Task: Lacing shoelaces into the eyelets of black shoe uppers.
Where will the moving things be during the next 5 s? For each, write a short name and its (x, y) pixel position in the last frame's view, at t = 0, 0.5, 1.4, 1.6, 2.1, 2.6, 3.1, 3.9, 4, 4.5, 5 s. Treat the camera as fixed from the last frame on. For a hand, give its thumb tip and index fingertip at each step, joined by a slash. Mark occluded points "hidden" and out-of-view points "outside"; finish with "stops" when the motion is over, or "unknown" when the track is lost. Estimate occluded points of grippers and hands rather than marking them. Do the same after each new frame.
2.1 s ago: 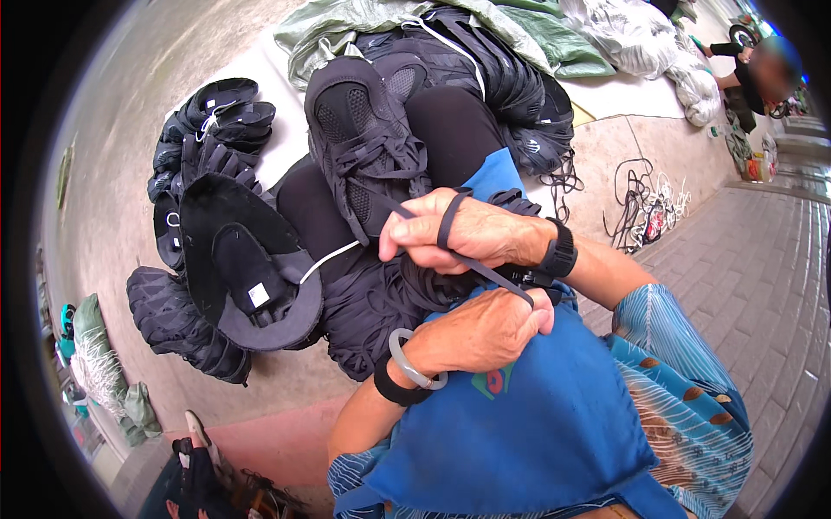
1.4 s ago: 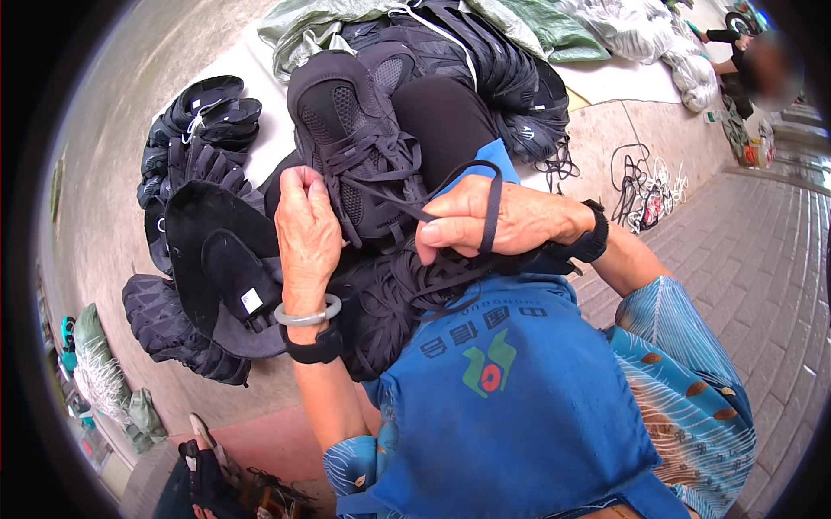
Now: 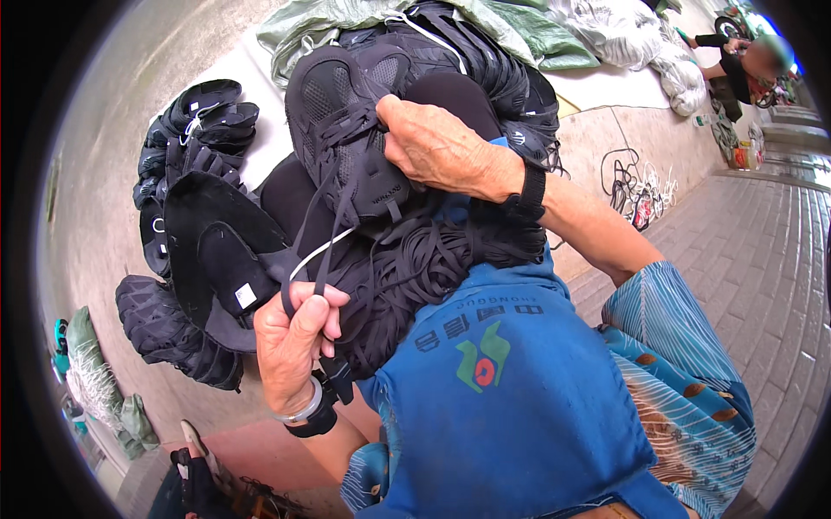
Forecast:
flat black shoelace: (331, 234) (338, 229) (334, 257) (387, 244) (441, 225) (395, 197) (346, 198) (337, 191) (338, 191) (388, 208) (357, 154)
left hand: (319, 299)/(339, 301) (332, 325)/(356, 341) (305, 384)/(329, 389) (446, 369)/(437, 373) (535, 306)/(505, 326) (448, 272)/(442, 273) (327, 176)/(331, 178) (334, 207)/(353, 227) (334, 209)/(352, 229) (440, 253)/(447, 286) (161, 416)/(159, 401)
right hand: (389, 145)/(397, 128) (375, 152)/(383, 144) (385, 150)/(388, 132) (387, 157)/(387, 138) (400, 172)/(382, 143) (399, 194)/(399, 212) (365, 231)/(382, 226) (383, 183)/(365, 161) (383, 183)/(369, 162) (359, 181)/(341, 216) (496, 86)/(490, 95)

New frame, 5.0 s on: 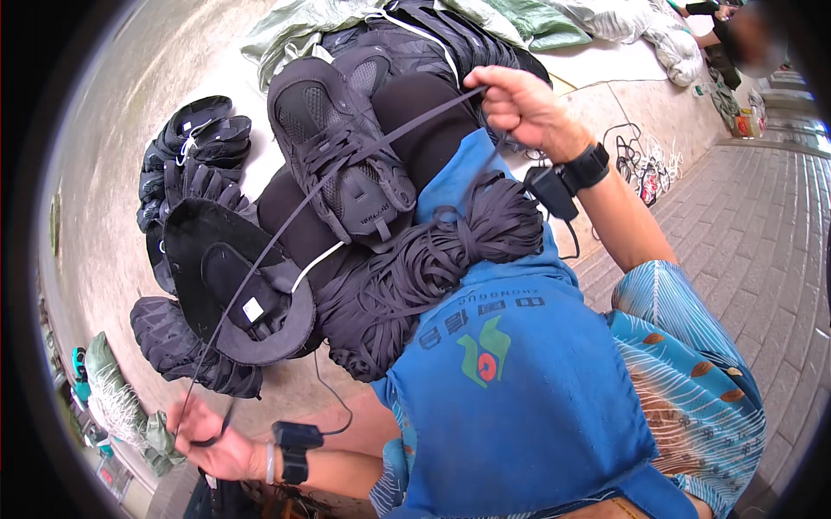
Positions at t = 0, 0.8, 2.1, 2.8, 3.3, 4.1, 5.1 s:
flat black shoelace: (340, 162) (356, 164) (358, 161) (347, 158) (355, 154) (342, 155) (346, 145)
left hand: (183, 433)/(180, 419) (227, 303)/(222, 279) (297, 228)/(297, 211) (314, 217)/(316, 219) (300, 197)/(296, 201) (302, 190)/(302, 198) (315, 180)/(305, 186)
right hand: (477, 74)/(473, 84) (453, 117)/(449, 119) (425, 168)/(422, 158) (389, 143)/(389, 138) (428, 139)/(424, 117) (382, 141)/(380, 138) (383, 183)/(388, 154)

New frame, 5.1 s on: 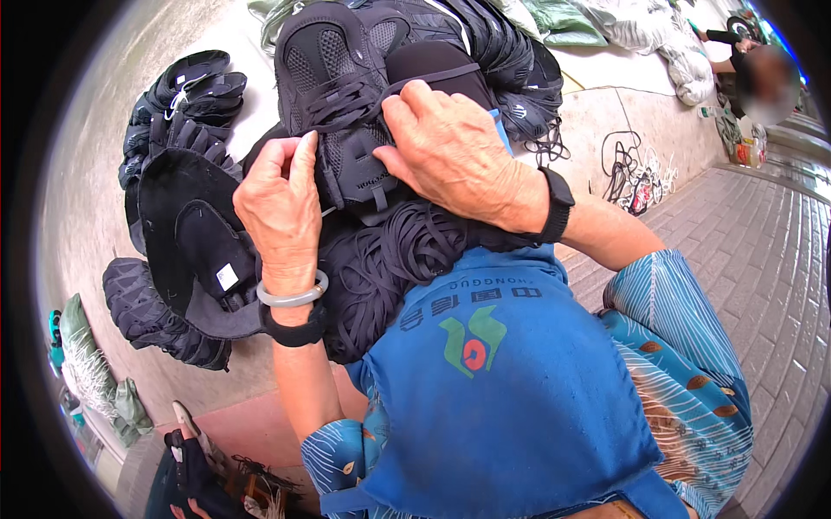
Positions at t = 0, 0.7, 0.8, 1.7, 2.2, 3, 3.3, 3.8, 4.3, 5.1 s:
black mesh shoe upper: (341, 104) (330, 106) (333, 106) (338, 81) (327, 97) (297, 100) (290, 114) (347, 91) stops
flat black shoelace: (353, 104) (330, 106) (326, 109) (366, 104) (341, 127) (349, 113) (356, 119) (386, 89) (363, 188) (453, 168)
left hand: (313, 138)/(301, 145) (324, 163)/(294, 130) (324, 162)/(298, 136) (300, 161)/(298, 144) (320, 173)/(288, 154) (320, 180)/(279, 157) (314, 199)/(271, 170) (279, 171)/(285, 157) (362, 151)/(405, 171) (388, 216)/(441, 215)
right hand: (388, 150)/(398, 120) (381, 138)/(382, 122) (378, 138)/(384, 124) (324, 161)/(328, 150) (343, 199)/(355, 191) (373, 171)/(376, 176) (383, 177)/(391, 185) (438, 214)/(447, 229) (434, 393)/(437, 375) (566, 320)/(535, 335)

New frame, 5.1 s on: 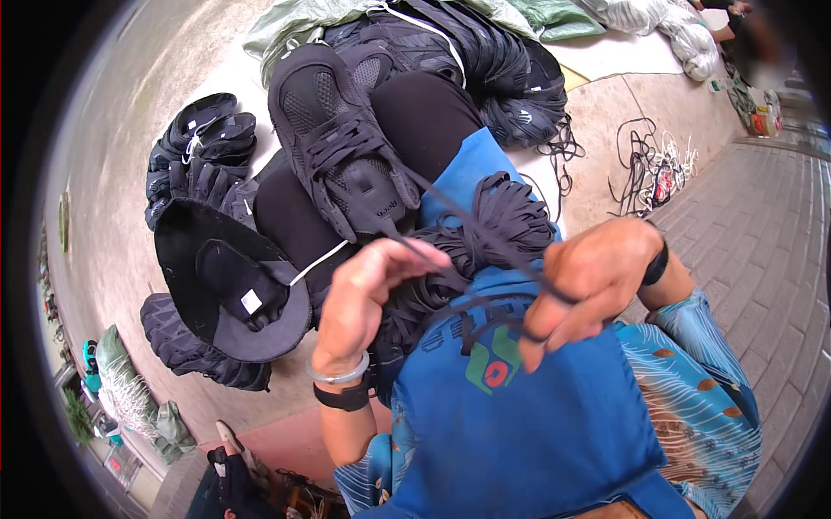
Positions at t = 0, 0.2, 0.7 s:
flat black shoelace: (435, 208) (397, 249) (384, 200)
left hand: (381, 259)/(436, 249) (364, 177)/(426, 172) (371, 205)/(405, 225)
right hand: (550, 351)/(527, 361) (456, 415)/(467, 398) (425, 204)/(432, 176)

